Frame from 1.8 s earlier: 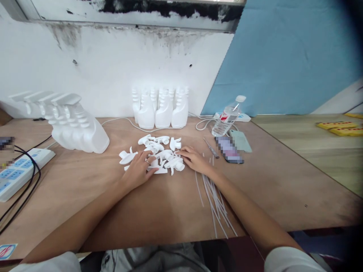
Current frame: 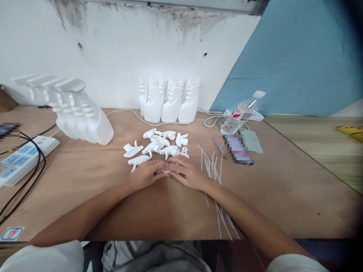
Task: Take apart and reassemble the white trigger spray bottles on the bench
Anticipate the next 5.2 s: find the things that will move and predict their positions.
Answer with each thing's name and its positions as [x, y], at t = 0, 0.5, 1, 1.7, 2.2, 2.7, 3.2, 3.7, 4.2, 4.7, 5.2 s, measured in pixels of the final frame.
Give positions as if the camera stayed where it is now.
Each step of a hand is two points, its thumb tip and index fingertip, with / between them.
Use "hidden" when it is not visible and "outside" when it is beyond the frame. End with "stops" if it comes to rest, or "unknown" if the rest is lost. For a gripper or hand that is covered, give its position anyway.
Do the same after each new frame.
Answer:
thin translucent dip tube: hidden hidden hidden hidden [215, 165] [220, 141] [192, 145] [207, 135] [195, 141] [187, 141] [160, 144]
right hand: [172, 172]/[165, 169] [173, 171]/[167, 172] [174, 170]/[168, 172] [201, 152]/[206, 154] [210, 139]/[211, 140] [226, 134]/[232, 130] [193, 161]/[194, 163] [189, 154]/[184, 156] [181, 159]/[174, 161] [171, 165]/[170, 167] [167, 165]/[170, 171]

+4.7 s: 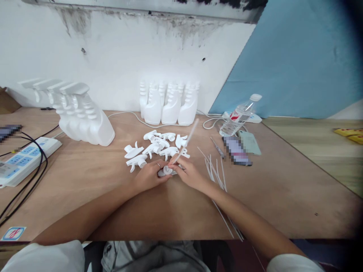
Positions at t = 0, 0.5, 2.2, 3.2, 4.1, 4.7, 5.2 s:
white trigger spray head: [167, 172] [165, 171] [221, 137] [228, 134] [212, 136] [199, 123] [184, 129]
thin translucent dip tube: [186, 142] [160, 145] [199, 137] [207, 136] hidden hidden hidden
white plastic bottle: [153, 108] [153, 108] hidden [138, 125] [164, 141] [179, 165] [174, 167]
right hand: [170, 165]/[169, 168] [167, 166]/[170, 171] [225, 134]/[223, 134] [232, 131]/[232, 132] [212, 141]/[212, 133] [210, 123]/[192, 130] [195, 132]/[176, 138]

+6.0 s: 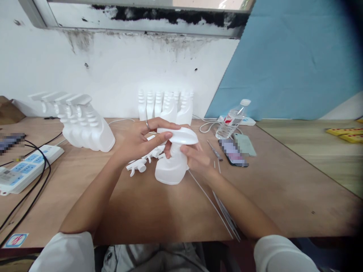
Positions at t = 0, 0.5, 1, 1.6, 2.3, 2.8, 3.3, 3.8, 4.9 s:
white trigger spray head: [180, 137] [180, 137] [181, 138] [180, 137] [182, 140] [182, 141] [182, 139] [181, 144] [95, 100]
white plastic bottle: [172, 167] [172, 168] [172, 168] [172, 168] [172, 171] [172, 171] [174, 171] [173, 173] [111, 133]
left hand: [174, 136]/[180, 128] [173, 137]/[179, 129] [174, 138]/[180, 130] [174, 137]/[179, 129] [172, 141]/[180, 132] [172, 140]/[181, 133] [110, 89]/[116, 83] [146, 116]/[151, 113] [95, 103]/[89, 100]
right hand: [178, 149]/[176, 134] [173, 150]/[177, 134] [178, 150]/[173, 139] [175, 150]/[172, 142] [180, 152]/[171, 148] [182, 153]/[171, 149] [175, 157]/[167, 154] [172, 160]/[160, 153] [169, 146]/[162, 139]

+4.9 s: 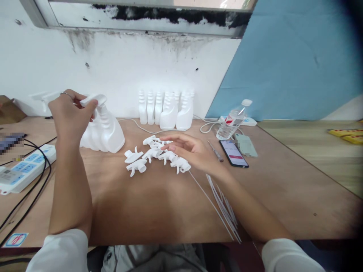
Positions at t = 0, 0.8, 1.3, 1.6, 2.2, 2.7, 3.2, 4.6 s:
white trigger spray head: [137, 166] [137, 166] [137, 166] [137, 166] [137, 166] [137, 166] [139, 167] [167, 176]
left hand: [94, 103]/[89, 101] [96, 105]/[89, 103] [94, 105]/[87, 103] [97, 104]/[88, 102] [97, 103]/[91, 101] [88, 99]/[76, 93] [143, 161]/[143, 155] [168, 181]/[172, 170]
right hand: [168, 147]/[162, 140] [169, 147]/[162, 142] [169, 148]/[162, 142] [168, 148]/[162, 142] [170, 145]/[165, 140] [173, 143]/[168, 140] [189, 154]/[182, 153] [185, 152]/[184, 152]

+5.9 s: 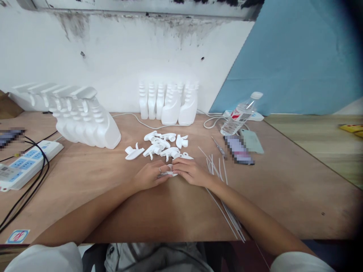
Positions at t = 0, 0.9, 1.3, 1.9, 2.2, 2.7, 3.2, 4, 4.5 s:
thin translucent dip tube: [218, 206] [218, 206] [218, 206] [220, 194] [211, 178] [197, 147] [199, 144] [208, 144] [196, 144]
left hand: [171, 177]/[172, 173] [170, 176]/[172, 171] [170, 176]/[172, 169] [170, 176]/[172, 168] [171, 176]/[172, 168] [171, 176]/[173, 164] [171, 177]/[173, 165] stops
right hand: [177, 171]/[171, 173] [201, 153]/[204, 157] [199, 164]/[208, 168] [207, 168]/[211, 173] [201, 160]/[207, 164] [194, 155]/[194, 148] [193, 154]/[193, 151] [195, 154]/[196, 151] [173, 165]/[173, 169]

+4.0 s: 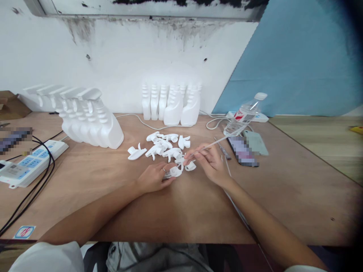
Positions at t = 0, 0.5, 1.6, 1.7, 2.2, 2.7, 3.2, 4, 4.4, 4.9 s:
white trigger spray head: [174, 172] [172, 173] [175, 178] [179, 181] [195, 161] [215, 149] [260, 125] [240, 109] [203, 120] [184, 127]
thin translucent dip tube: [211, 144] [199, 145] [172, 142] [174, 140] [215, 130] [217, 130] [221, 126] hidden hidden hidden
white plastic bottle: [173, 110] [173, 110] [173, 110] [173, 110] [174, 110] [169, 112] [149, 115] [182, 142] [178, 168] [171, 166]
left hand: [174, 178]/[176, 166] [174, 178]/[176, 167] [177, 178]/[174, 171] [180, 178]/[180, 171] [171, 114]/[164, 104] [162, 118]/[161, 109] [140, 118]/[142, 110] [174, 153]/[170, 137] [181, 137]/[186, 118] [176, 127]/[174, 121]
right hand: [197, 155]/[198, 152] [176, 166]/[175, 170] [184, 172]/[171, 170] [184, 173]/[173, 171] [201, 159]/[194, 151] [210, 150]/[212, 139] [257, 129]/[243, 127] [227, 120]/[216, 119] [195, 130]/[190, 136] [184, 143]/[171, 141]

